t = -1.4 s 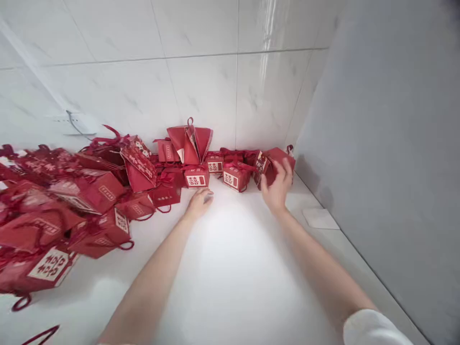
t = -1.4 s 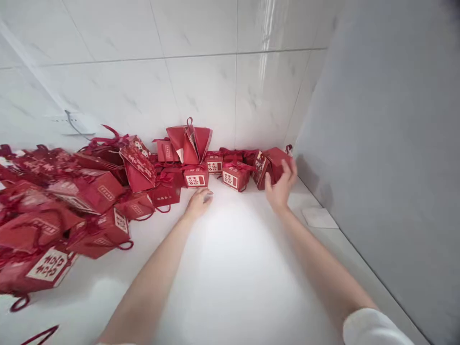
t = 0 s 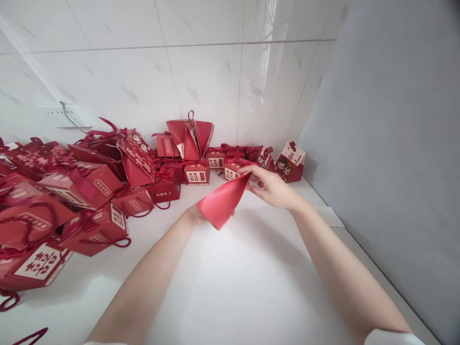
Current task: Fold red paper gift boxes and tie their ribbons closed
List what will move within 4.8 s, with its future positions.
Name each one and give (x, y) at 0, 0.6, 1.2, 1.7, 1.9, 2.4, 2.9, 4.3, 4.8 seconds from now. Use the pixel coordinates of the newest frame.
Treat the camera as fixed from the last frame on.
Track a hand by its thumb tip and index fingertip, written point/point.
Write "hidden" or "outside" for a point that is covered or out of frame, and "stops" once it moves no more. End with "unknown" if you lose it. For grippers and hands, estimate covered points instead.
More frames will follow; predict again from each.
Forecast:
red paper gift box with gold strap: (223, 201) (223, 187) (222, 189) (230, 193) (232, 194) (231, 196) (236, 198) (227, 186) (227, 187)
left hand: (219, 192)/(227, 194) (221, 191)/(220, 185) (214, 187)/(212, 178) (229, 197)/(225, 185) (227, 193)/(222, 182) (223, 193)/(224, 191) (229, 199)/(227, 195) unknown
right hand: (247, 185)/(237, 170) (231, 195)/(233, 182) (235, 194)/(241, 175) (221, 201)/(220, 181) (240, 183)/(247, 163) (245, 183)/(247, 171) (244, 172)/(243, 166) (237, 190)/(234, 182) (237, 192)/(235, 181)

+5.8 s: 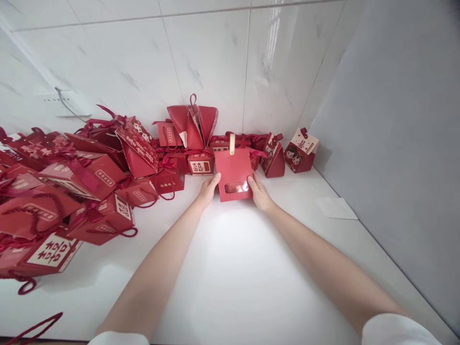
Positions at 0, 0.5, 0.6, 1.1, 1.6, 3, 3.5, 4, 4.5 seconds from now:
left hand: (219, 174)/(228, 175) (223, 179)/(228, 176) (223, 179)/(228, 176) (223, 176)/(217, 169) (226, 183)/(225, 168) unknown
right hand: (250, 176)/(247, 167) (255, 175)/(250, 171) (255, 175)/(250, 171) (249, 177)/(248, 170) (236, 194)/(238, 169) unknown

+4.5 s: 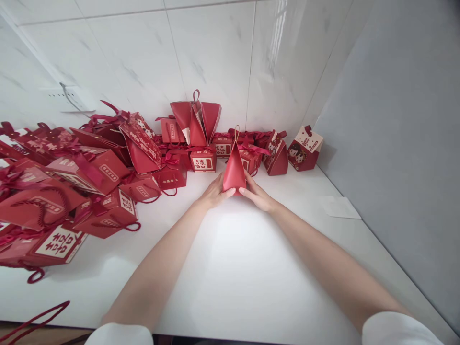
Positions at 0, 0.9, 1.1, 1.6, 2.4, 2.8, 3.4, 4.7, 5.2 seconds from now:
red paper gift box with gold strap: (234, 172) (238, 172) (238, 172) (235, 170) (234, 169) (233, 169) (225, 162) (228, 177) (242, 186)
left hand: (236, 189)/(234, 168) (236, 190)/(232, 164) (236, 190)/(231, 164) (232, 185)/(232, 168) (230, 183)/(230, 168) (230, 183)/(230, 167) (209, 170)/(225, 167) unknown
right hand: (241, 188)/(242, 166) (243, 190)/(243, 165) (242, 189)/(243, 164) (240, 186)/(242, 165) (239, 187)/(243, 165) (239, 188)/(242, 165) (238, 191)/(243, 165) (236, 193)/(247, 164) (245, 185)/(257, 159)

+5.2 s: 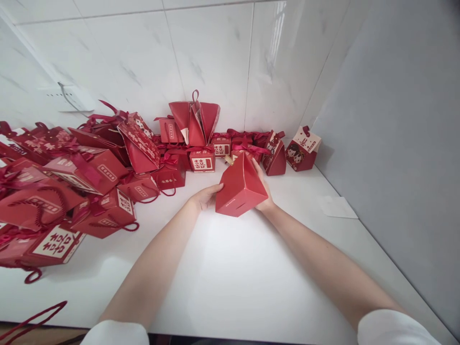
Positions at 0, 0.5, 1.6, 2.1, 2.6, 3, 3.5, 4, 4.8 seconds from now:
red paper gift box with gold strap: (240, 186) (223, 182) (231, 172) (231, 170) (227, 146) (225, 108) (234, 115) (221, 115) (204, 87)
left hand: (225, 186)/(231, 187) (221, 190)/(224, 184) (226, 190)/(232, 183) (227, 190)/(231, 182) (223, 158)/(227, 153) (227, 122)/(230, 120) (232, 129)/(239, 126) (219, 124)/(225, 123) (215, 115)/(200, 104)
right hand: (243, 186)/(256, 160) (238, 197)/(237, 174) (246, 184)/(242, 176) (246, 182)/(241, 176) (241, 184)/(240, 174) (238, 190)/(235, 182) (239, 192)/(234, 180) (242, 182)/(237, 184) (197, 231)/(190, 213)

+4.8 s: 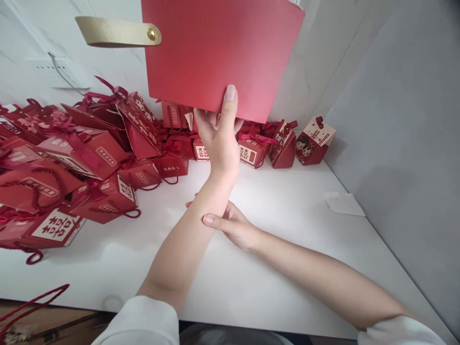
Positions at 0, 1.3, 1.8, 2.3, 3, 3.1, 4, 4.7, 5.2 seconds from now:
red paper gift box with gold strap: (219, 53) (239, 172) (234, 167) (233, 165) (236, 165) (236, 165) (244, 177) (246, 182) (246, 182)
left hand: (230, 90)/(211, 77) (231, 180)/(227, 168) (221, 171)/(223, 166) (215, 167)/(219, 163) (228, 176)/(221, 165) (228, 175)/(221, 166) (234, 189)/(232, 168) (233, 192)/(233, 173) (234, 192)/(233, 172)
right hand: (203, 221)/(194, 202) (251, 171)/(256, 154) (246, 170)/(244, 166) (246, 171)/(250, 156) (251, 167)/(251, 158) (251, 167)/(251, 159) (265, 155)/(263, 136) (272, 157)/(262, 153) (280, 163)/(278, 163)

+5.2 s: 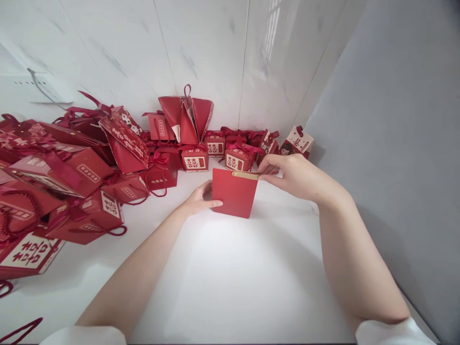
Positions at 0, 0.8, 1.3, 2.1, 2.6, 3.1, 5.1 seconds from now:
red paper gift box with gold strap: (234, 194) (234, 193) (234, 194) (233, 194) (213, 177) (215, 176) (217, 178)
left hand: (223, 203)/(223, 183) (223, 203)/(222, 184) (223, 203)/(222, 183) (223, 204)/(222, 184) (195, 176)/(200, 172) (197, 176)/(203, 173) (204, 181)/(214, 178)
right hand: (264, 175)/(262, 175) (259, 178)/(258, 176) (246, 173)/(239, 170) (234, 175)/(233, 178) (227, 179)/(223, 176) (229, 182)/(225, 178) (221, 197)/(232, 167)

